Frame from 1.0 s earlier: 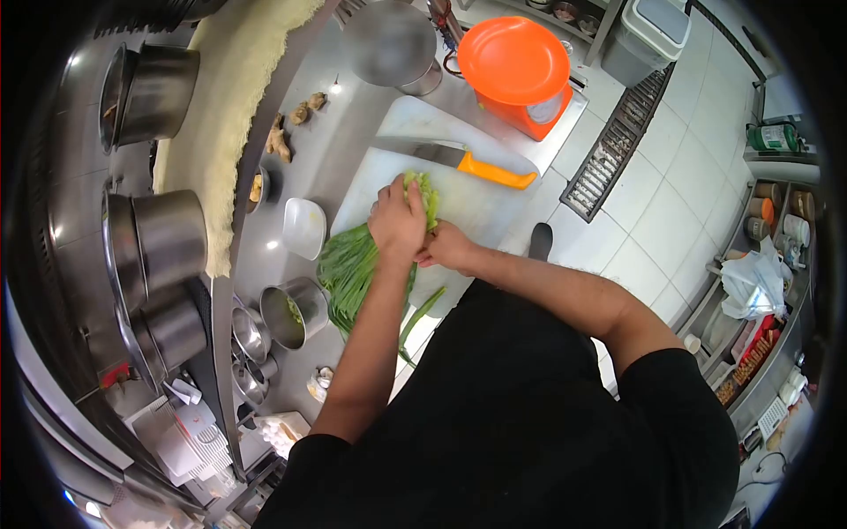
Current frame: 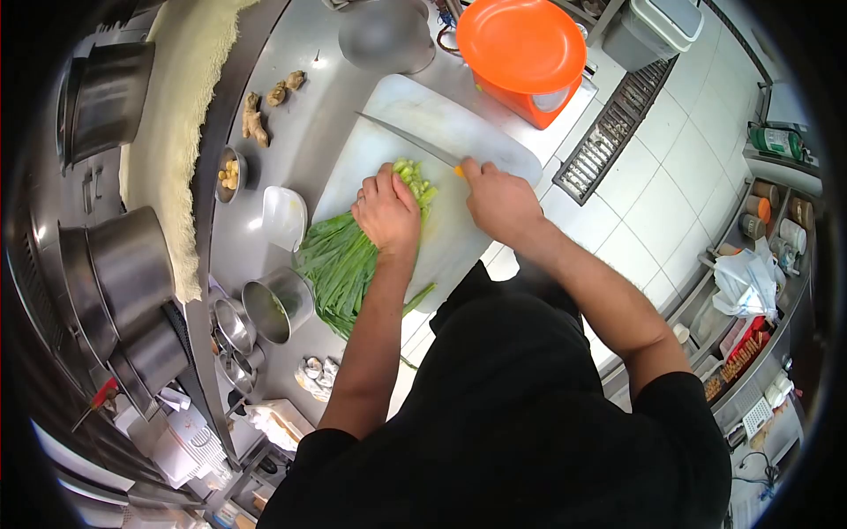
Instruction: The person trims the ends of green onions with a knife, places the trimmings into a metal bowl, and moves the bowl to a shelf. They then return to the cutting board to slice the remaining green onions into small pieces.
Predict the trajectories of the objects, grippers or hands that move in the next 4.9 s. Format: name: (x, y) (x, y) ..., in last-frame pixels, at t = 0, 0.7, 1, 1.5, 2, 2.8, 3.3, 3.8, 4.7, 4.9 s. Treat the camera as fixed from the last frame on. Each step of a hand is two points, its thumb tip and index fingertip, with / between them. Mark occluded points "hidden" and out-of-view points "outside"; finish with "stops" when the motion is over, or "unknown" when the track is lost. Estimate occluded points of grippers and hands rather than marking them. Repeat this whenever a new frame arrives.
chef's knife with yellow-orange handle: (442, 155) (454, 190) (432, 171) (453, 199) (425, 171) (425, 179) (428, 182) (453, 212) (449, 212) (430, 191)
right hand: (475, 194)/(475, 172) (477, 222)/(488, 214) (461, 202)/(470, 195) (486, 235)/(496, 227) (452, 201)/(462, 195) (454, 208)/(462, 201) (462, 216)/(465, 209) (481, 250)/(493, 242) (479, 253)/(489, 245) (467, 229)/(466, 220)

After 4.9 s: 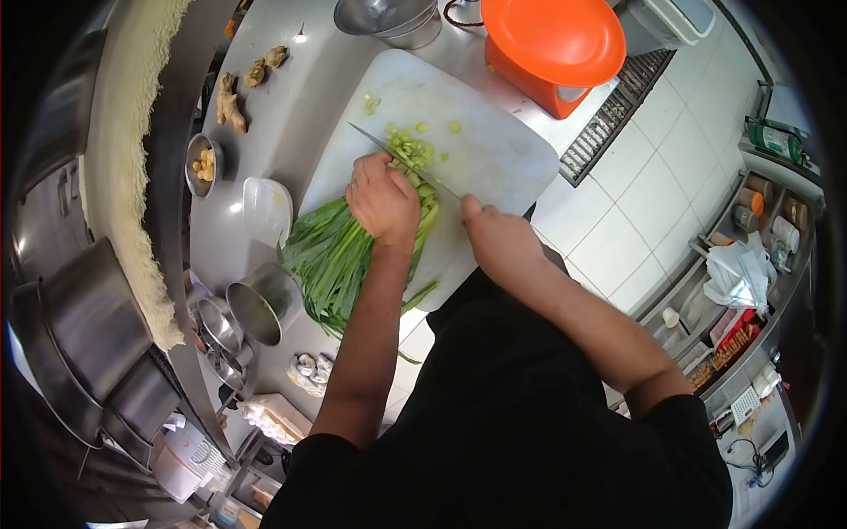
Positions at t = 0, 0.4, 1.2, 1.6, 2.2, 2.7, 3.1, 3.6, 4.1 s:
chef's knife with yellow-orange handle: (438, 185) (438, 189) (428, 181) (452, 210) (442, 202) (436, 191) (434, 192) (446, 210) (417, 178)
right hand: (479, 228)/(478, 218) (486, 233)/(485, 222) (458, 210)/(466, 201) (491, 251)/(494, 243) (476, 243)/(488, 233) (477, 231)/(475, 222) (474, 234)/(481, 224) (482, 250)/(488, 241) (453, 208)/(448, 194)

